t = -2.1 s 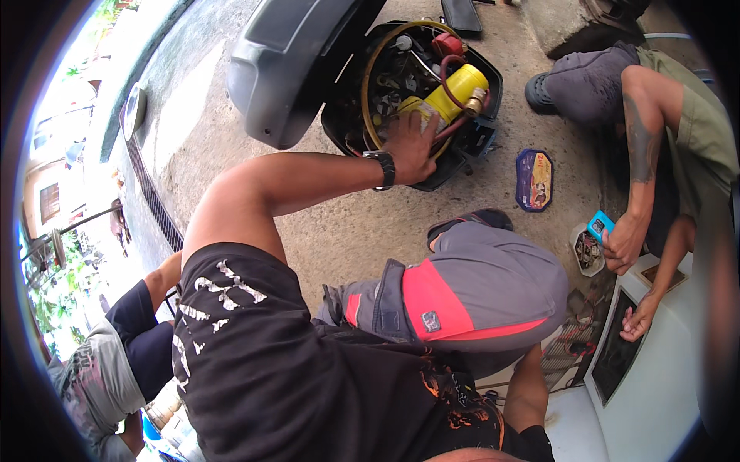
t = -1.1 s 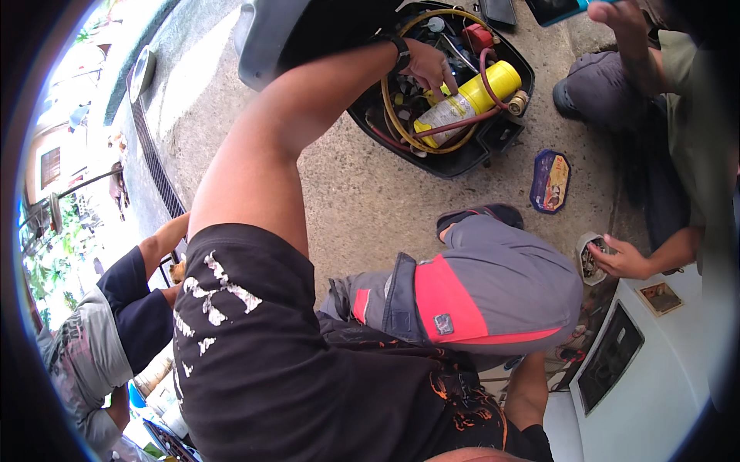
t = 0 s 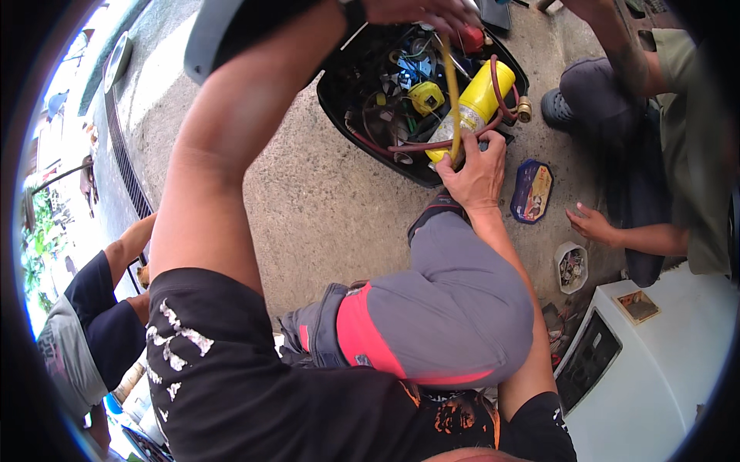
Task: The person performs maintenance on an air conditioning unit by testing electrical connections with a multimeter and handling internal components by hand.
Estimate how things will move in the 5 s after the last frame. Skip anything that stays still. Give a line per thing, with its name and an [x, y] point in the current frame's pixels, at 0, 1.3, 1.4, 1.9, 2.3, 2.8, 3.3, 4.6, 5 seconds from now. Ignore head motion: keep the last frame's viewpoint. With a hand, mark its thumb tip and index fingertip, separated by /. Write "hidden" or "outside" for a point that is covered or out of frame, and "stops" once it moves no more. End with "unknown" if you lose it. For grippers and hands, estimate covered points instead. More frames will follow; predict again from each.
yellow hose: [452, 87] [531, 67] [531, 67] [526, 68] [536, 83] [528, 85] [532, 77] [532, 65] [528, 62]
red hose with brass fitting: [445, 143] [449, 159] [448, 159] [447, 158] [445, 159] [446, 162] [449, 164] [452, 174] [447, 174]
left hand: [454, 6]/[466, 13] [372, 108]/[383, 87] [371, 107]/[382, 87] [401, 96]/[409, 83] [362, 114]/[357, 106] [364, 127]/[357, 116] [371, 120]/[371, 112] [416, 81]/[400, 51] [419, 100]/[413, 76]
right hand: [452, 156]/[467, 133] [490, 151]/[493, 147] [490, 151]/[492, 147] [489, 151]/[491, 146] [488, 154]/[491, 147] [479, 153]/[488, 151] [481, 153]/[490, 152] [477, 162]/[485, 161] [475, 162]/[482, 162]

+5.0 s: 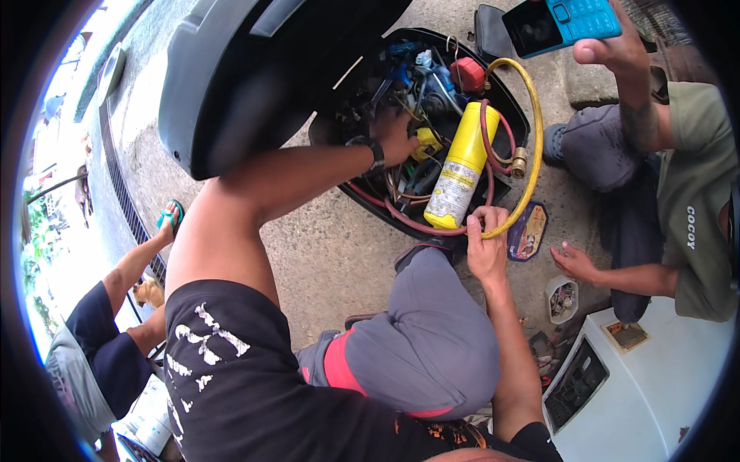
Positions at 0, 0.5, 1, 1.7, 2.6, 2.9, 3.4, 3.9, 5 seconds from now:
yellow hose: [539, 139] [522, 119] [518, 119] [525, 163] [482, 142] [469, 147] [446, 132] stops
red hose with brass fitting: [442, 232] [441, 233] [438, 231] [461, 193] [451, 154] stops
yellow tape measure: [425, 142] [431, 147] [437, 152] [428, 151] [428, 151] [428, 151] hidden hidden hidden
left hand: [416, 141]/[411, 114] [433, 177]/[441, 140] [429, 172]/[435, 128] [388, 152]/[393, 137] [398, 146]/[389, 139] [388, 134]/[387, 132] [390, 130]/[394, 126] [397, 128]/[395, 117] [392, 131]/[391, 129]
right hand: [471, 219]/[478, 216] [470, 222]/[477, 217] [464, 222]/[476, 214] [442, 237]/[485, 204] [445, 228]/[460, 210] [443, 232]/[459, 209] [441, 237]/[460, 212] [468, 240]/[480, 225] [459, 246]/[477, 229]

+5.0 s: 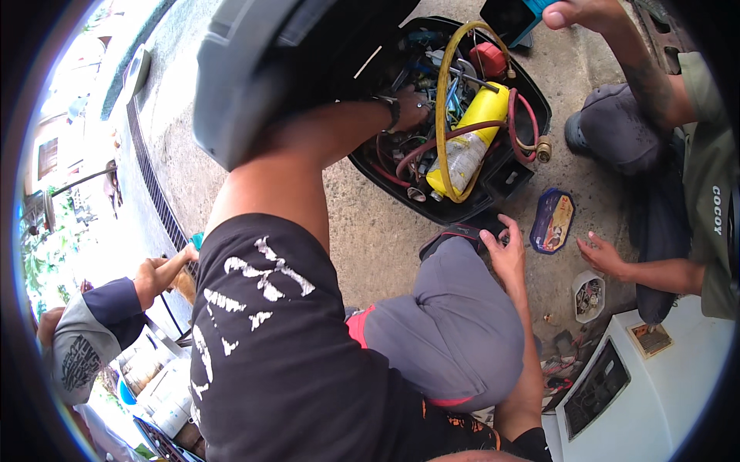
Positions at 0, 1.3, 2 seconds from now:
left hand: [416, 120]/[415, 118] [409, 116]/[410, 111] [394, 116]/[398, 120]
right hand: [483, 234]/[501, 217] [484, 239]/[505, 225] [506, 212]/[497, 207]

